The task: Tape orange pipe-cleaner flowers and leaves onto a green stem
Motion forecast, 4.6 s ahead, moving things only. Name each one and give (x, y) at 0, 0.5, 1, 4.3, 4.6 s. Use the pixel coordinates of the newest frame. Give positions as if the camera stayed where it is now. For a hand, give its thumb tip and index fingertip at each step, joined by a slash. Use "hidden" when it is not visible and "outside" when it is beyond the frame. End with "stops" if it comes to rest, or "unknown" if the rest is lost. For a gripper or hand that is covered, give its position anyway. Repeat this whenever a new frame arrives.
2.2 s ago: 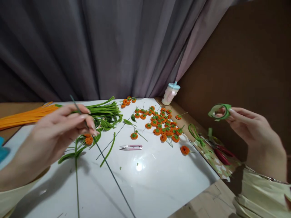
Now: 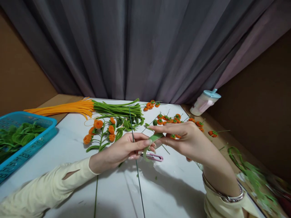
long dark green wire stem: (137, 168) (137, 169) (138, 170) (134, 170) (131, 135)

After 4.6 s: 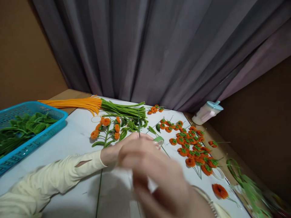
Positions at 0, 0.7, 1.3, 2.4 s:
green floral tape roll: (158, 142) (166, 140) (192, 155) (174, 179)
long dark green wire stem: (140, 134) (143, 170) (144, 173) (145, 176)
left hand: (158, 144)/(158, 148) (161, 146)/(159, 141) (161, 153)/(158, 153) (159, 160)/(159, 160)

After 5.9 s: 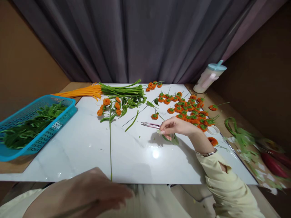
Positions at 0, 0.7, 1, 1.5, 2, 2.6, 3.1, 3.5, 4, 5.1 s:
green floral tape roll: (169, 137) (168, 131) (165, 127) (163, 122) (162, 121) (158, 118) (155, 117) (156, 118) (156, 116) (160, 116)
long dark green wire stem: hidden (134, 140) (137, 137) (138, 140) (142, 134) (147, 125) (140, 133) (142, 133) stops
left hand: (117, 195)/(132, 186) (144, 106)/(146, 113) (146, 110)/(150, 116) (151, 118)/(149, 125) unknown
right hand: (161, 134)/(162, 135) (156, 123)/(158, 126) (153, 120)/(155, 123) (153, 112)/(154, 116) (151, 109)/(153, 115) (153, 103)/(156, 110) (154, 103)/(153, 109) (156, 103)/(154, 108) (156, 103)/(152, 107) (156, 104)/(155, 109)

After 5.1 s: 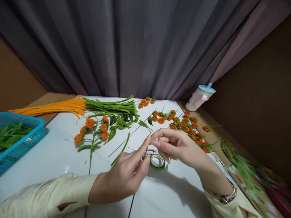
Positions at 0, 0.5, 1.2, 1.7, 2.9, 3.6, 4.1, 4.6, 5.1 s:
green floral tape roll: (157, 162) (156, 161) (154, 162) (156, 161) (155, 161) (153, 162) (155, 167) (155, 169) (155, 165)
long dark green wire stem: (134, 195) (134, 197) (131, 197) (133, 195) (137, 189) (133, 182) (114, 183) (111, 176) (109, 171)
left hand: (146, 159)/(152, 134) (147, 161)/(155, 136) (147, 159)/(153, 146) (147, 158)/(154, 145) (149, 160)/(148, 133) (147, 151)/(143, 130) (144, 183)/(151, 200) (98, 73)/(108, 88) (140, 123)/(142, 119)
right hand: (152, 142)/(150, 146) (152, 142)/(151, 145) (151, 143)/(151, 145) (153, 143)/(152, 146) (152, 144)/(147, 138) (160, 142)/(160, 140) (153, 163)/(151, 167) (158, 154)/(158, 157) (148, 144)/(145, 144)

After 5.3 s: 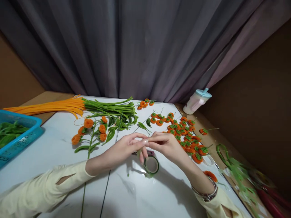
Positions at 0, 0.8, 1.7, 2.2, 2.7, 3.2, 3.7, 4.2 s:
pink thread snips: (145, 153) hidden (153, 155) (150, 155) stops
left hand: (149, 141)/(152, 141) (145, 145)/(142, 151) (144, 144)/(143, 149) (145, 149)/(145, 153) stops
right hand: (145, 143)/(142, 143) (147, 148)/(146, 152) (152, 149)/(148, 159) (150, 149)/(147, 158) stops

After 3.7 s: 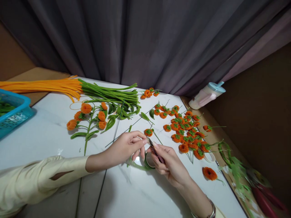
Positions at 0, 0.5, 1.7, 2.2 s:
left hand: (149, 140)/(148, 145) (149, 140)/(147, 145) (154, 144)/(148, 147) (154, 145)/(148, 146)
right hand: (153, 143)/(149, 153) (153, 143)/(148, 152) (275, 205)/(289, 192) (259, 187)/(275, 183)

